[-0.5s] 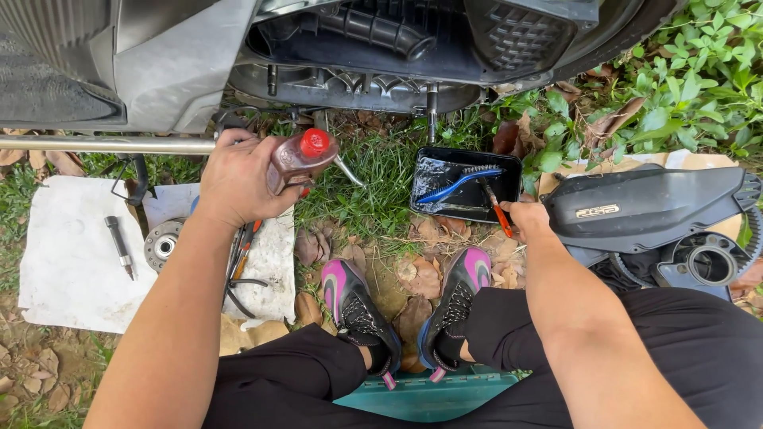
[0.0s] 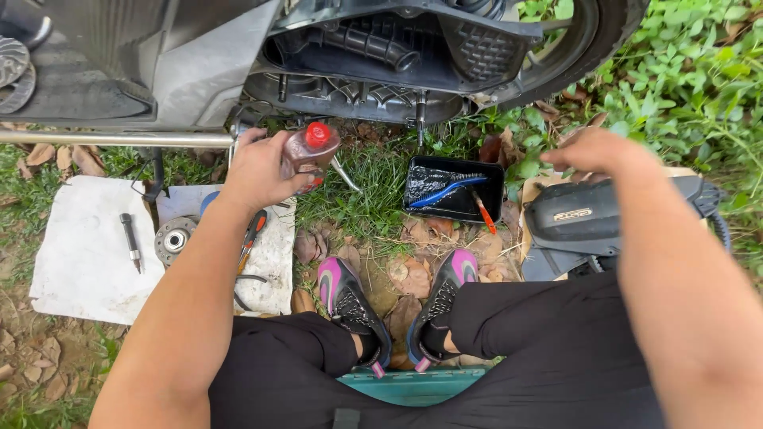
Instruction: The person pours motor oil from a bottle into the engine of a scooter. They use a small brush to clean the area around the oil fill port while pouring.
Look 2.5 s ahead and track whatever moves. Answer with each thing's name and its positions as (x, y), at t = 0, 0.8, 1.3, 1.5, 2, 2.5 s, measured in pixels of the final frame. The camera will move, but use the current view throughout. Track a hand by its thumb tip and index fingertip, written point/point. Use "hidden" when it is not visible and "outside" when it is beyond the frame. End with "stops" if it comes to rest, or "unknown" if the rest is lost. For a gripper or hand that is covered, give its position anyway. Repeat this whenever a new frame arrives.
reddish plastic oil bottle with red cap: (308, 155) (365, 198) (402, 193) (392, 190) (349, 184) (327, 176)
left hand: (312, 179)/(297, 140) (371, 225)/(359, 182) (409, 215)/(390, 180) (396, 202)/(381, 171) (360, 204)/(339, 170) (339, 201)/(319, 169)
right hand: (544, 152)/(560, 170) (516, 230)/(512, 211) (433, 238)/(431, 180) (443, 221)/(428, 177) (502, 185)/(495, 165) (501, 192)/(506, 200)

